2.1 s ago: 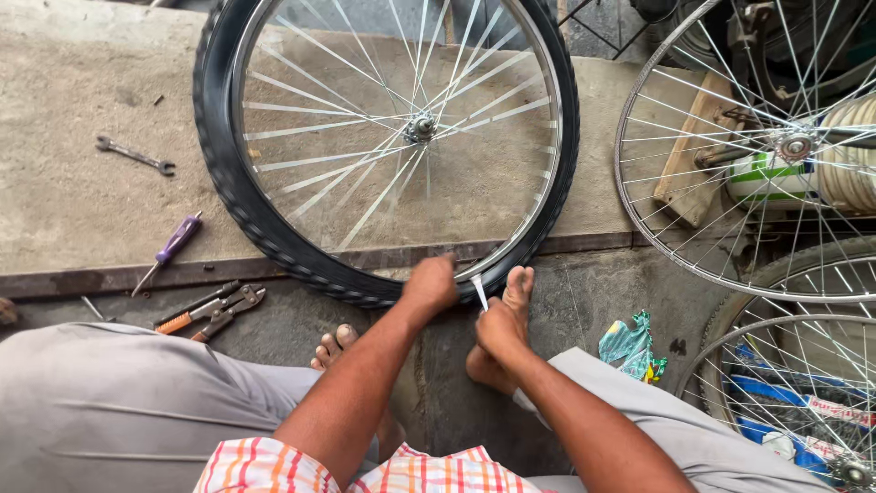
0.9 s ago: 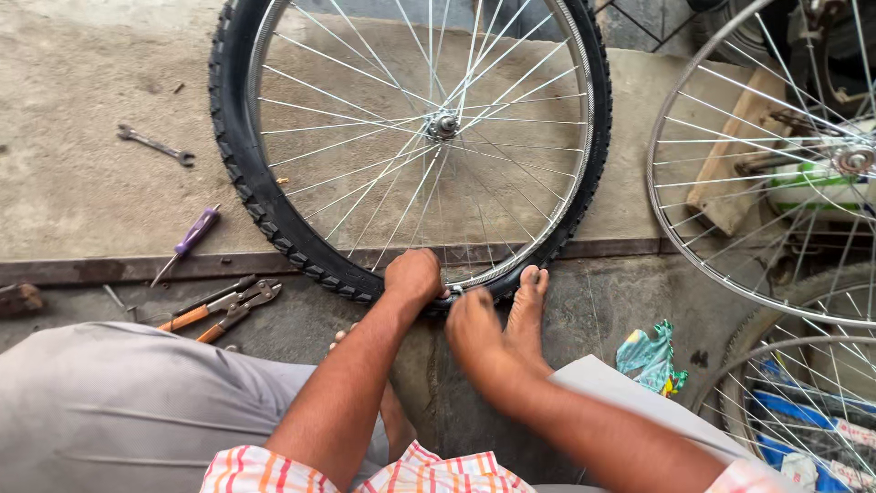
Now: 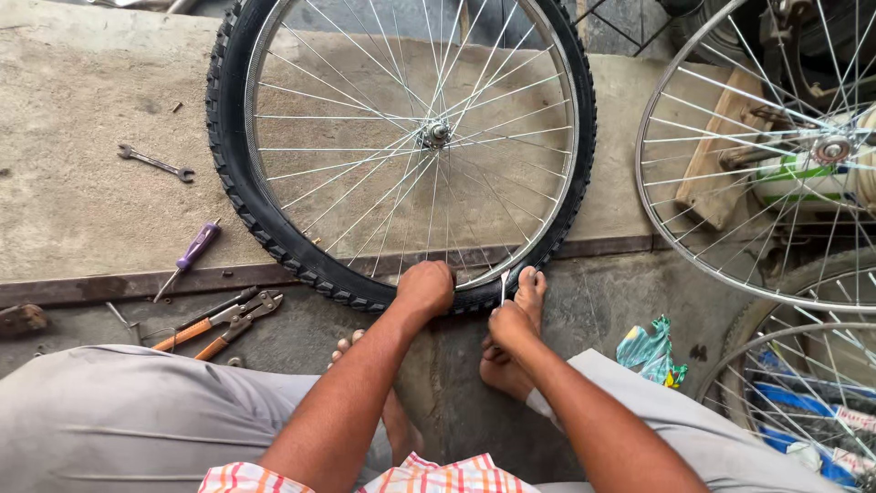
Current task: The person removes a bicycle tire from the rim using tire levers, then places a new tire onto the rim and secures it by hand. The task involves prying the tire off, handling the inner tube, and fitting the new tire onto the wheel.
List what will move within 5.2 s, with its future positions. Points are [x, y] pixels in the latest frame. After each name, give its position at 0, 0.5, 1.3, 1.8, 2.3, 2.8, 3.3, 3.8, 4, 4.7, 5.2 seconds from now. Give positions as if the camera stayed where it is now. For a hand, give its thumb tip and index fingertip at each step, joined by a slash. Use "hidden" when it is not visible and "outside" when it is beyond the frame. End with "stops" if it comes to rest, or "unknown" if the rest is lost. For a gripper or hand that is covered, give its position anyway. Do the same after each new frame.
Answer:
metal tire lever: [504, 289] [518, 309] [454, 319] [500, 295] [500, 316] [489, 268] [458, 309] [491, 301] [496, 290] [517, 354] [493, 337]
left hand: [441, 287]/[440, 282] [435, 296]/[434, 289] [433, 281]/[432, 282] [453, 287]/[452, 285] [429, 304]/[429, 300] [441, 296]/[427, 282] [437, 283]/[432, 278] [456, 288]/[458, 278] [451, 291]/[451, 285] [444, 297]/[438, 293] [449, 305]/[435, 289]
right hand: [514, 280]/[487, 305] [533, 318]/[534, 318] [461, 342]/[464, 343] [507, 313]/[524, 272] [498, 328]/[494, 291] [507, 276]/[503, 274] [464, 349]/[470, 322] [489, 302]/[483, 307] [497, 294]/[521, 260] [514, 318]/[517, 300] [485, 303]/[489, 300]

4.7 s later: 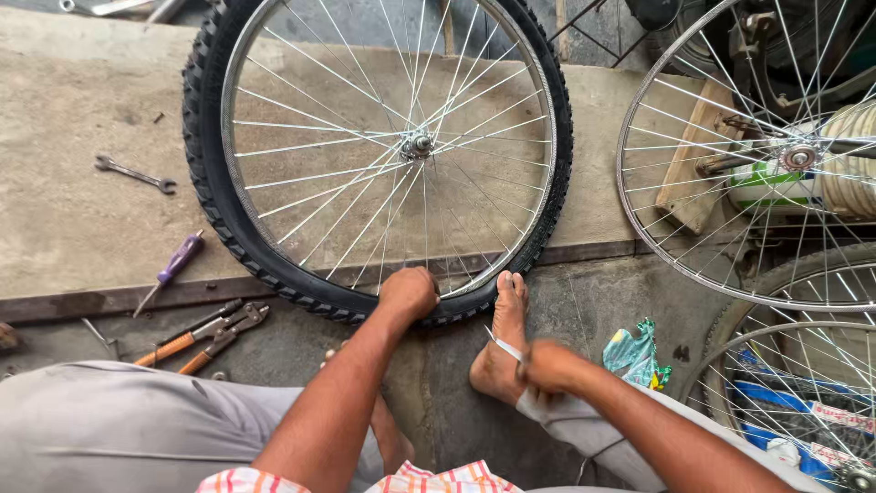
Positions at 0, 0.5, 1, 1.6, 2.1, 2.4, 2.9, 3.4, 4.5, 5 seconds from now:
bicycle wheel with black knobby tire: [418, 145] [428, 144] [425, 147] [422, 141] [423, 151] [426, 162] [398, 162] [387, 167] [418, 142] [415, 152]
metal tire lever: [508, 349] [485, 332] [465, 318] [489, 289] hidden hidden hidden [577, 242] hidden hidden
left hand: [434, 294]/[429, 289] [440, 301]/[425, 285] [436, 289]/[433, 285] [241, 156]/[192, 158] [236, 161]/[209, 171] [248, 169]/[231, 184] [205, 84]/[181, 106] [204, 84]/[163, 83] outside outside
right hand: [505, 313]/[508, 295] [476, 298]/[480, 295] [457, 332]/[458, 336] [477, 309]/[503, 270] [416, 381]/[414, 372] [383, 290]/[381, 282] [351, 294]/[357, 294] [563, 254]/[567, 261] [507, 16]/[513, 39] outside/[490, 19]

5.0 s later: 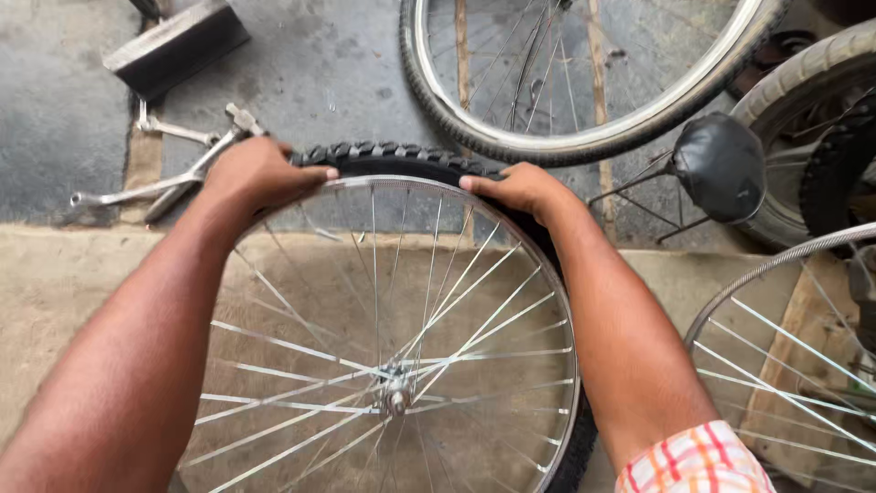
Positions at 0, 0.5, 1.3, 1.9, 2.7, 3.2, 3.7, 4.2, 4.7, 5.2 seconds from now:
bicycle wheel with black knobby tire: [394, 390] [377, 398] [386, 423] [375, 416] [375, 392] [376, 381] [384, 354] [372, 371] [377, 379] [379, 386]
left hand: [333, 177]/[288, 176] [244, 215]/[219, 171] outside outside outside outside outside/[233, 485] outside/[234, 487] outside outside
right hand: [468, 183]/[497, 189] [605, 292]/[621, 291] outside/[621, 488] outside outside outside outside outside outside outside

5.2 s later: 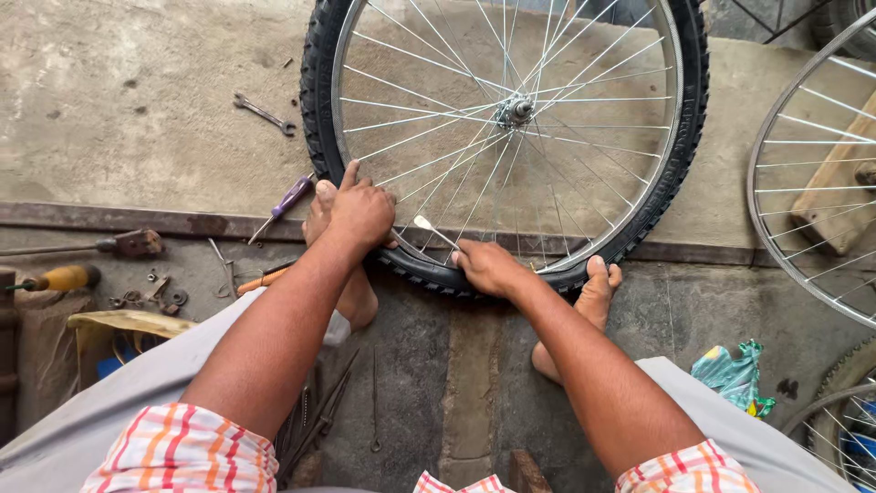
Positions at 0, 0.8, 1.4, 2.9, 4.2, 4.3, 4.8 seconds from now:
bicycle wheel with black knobby tire: [516, 112] [506, 103] [509, 98] [505, 92] stops
metal tire lever: [438, 233] [441, 244] [450, 286] hidden hidden hidden [477, 286]
left hand: [382, 217]/[380, 210] [403, 243]/[399, 234] [407, 248]/[405, 228] [413, 254]/[410, 227] [418, 251]/[411, 226] [419, 252]/[413, 224] [425, 247]/[415, 223]
right hand: [449, 253]/[457, 253] [458, 251]/[460, 248] [453, 322]/[464, 292] [466, 244]/[474, 242] [477, 269]/[483, 268] [471, 280]/[477, 275] [468, 300]/[469, 300]

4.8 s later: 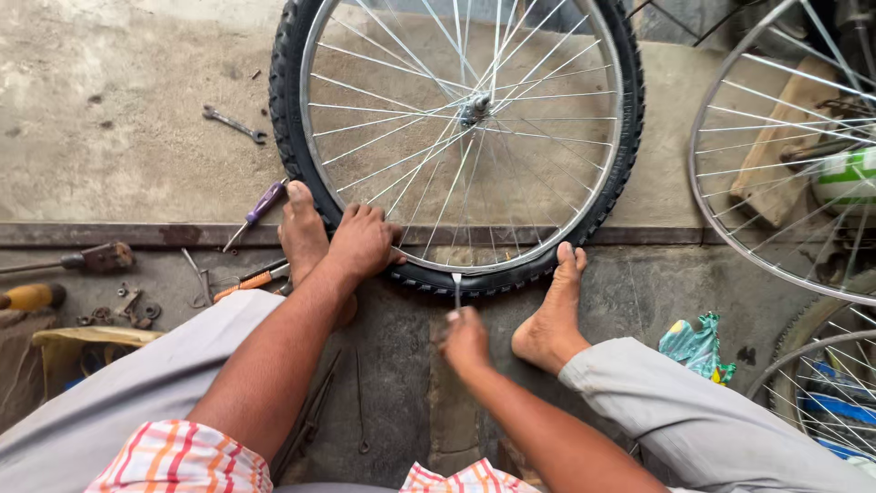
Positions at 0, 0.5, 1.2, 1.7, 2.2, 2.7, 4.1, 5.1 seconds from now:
bicycle wheel with black knobby tire: [474, 110] [467, 120] [474, 106] [488, 69] [608, 174] [600, 137] [574, 83] [486, 23]
metal tire lever: [457, 293] [451, 300] [464, 391] hidden hidden hidden hidden hidden
left hand: [405, 260]/[393, 238] [399, 262]/[385, 236] [440, 294]/[441, 249] [466, 255]/[482, 213] unknown
right hand: [449, 311]/[450, 311] [455, 334]/[450, 325] [505, 262]/[503, 280] [572, 165]/[590, 190] outside unknown

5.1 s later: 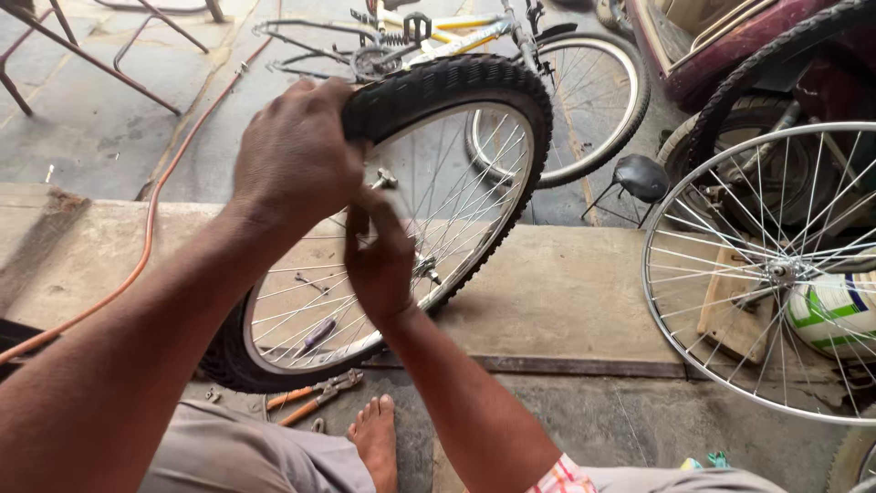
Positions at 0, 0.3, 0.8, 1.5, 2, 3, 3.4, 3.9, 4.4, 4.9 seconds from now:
bicycle wheel with black knobby tire: [411, 257] [415, 254] [420, 273] [497, 249] [498, 250] [495, 248] [493, 246] [497, 253] stops
left hand: [361, 143]/[349, 112] [337, 148]/[317, 114] [400, 175]/[375, 144] [353, 249]/[332, 180] [352, 266]/[329, 200] [338, 286]/[321, 243] [342, 287]/[325, 247] [349, 292]/[329, 250] [328, 294]/[310, 264] [334, 294]/[314, 256]
right hand: [350, 193]/[365, 155] [337, 194]/[340, 160] [337, 237]/[330, 194] [373, 281]/[364, 256] [298, 311]/[347, 270] [371, 283]/[373, 265] [375, 279]/[377, 268] [361, 295]/[364, 268] [360, 307]/[361, 269] [355, 296]/[350, 265]

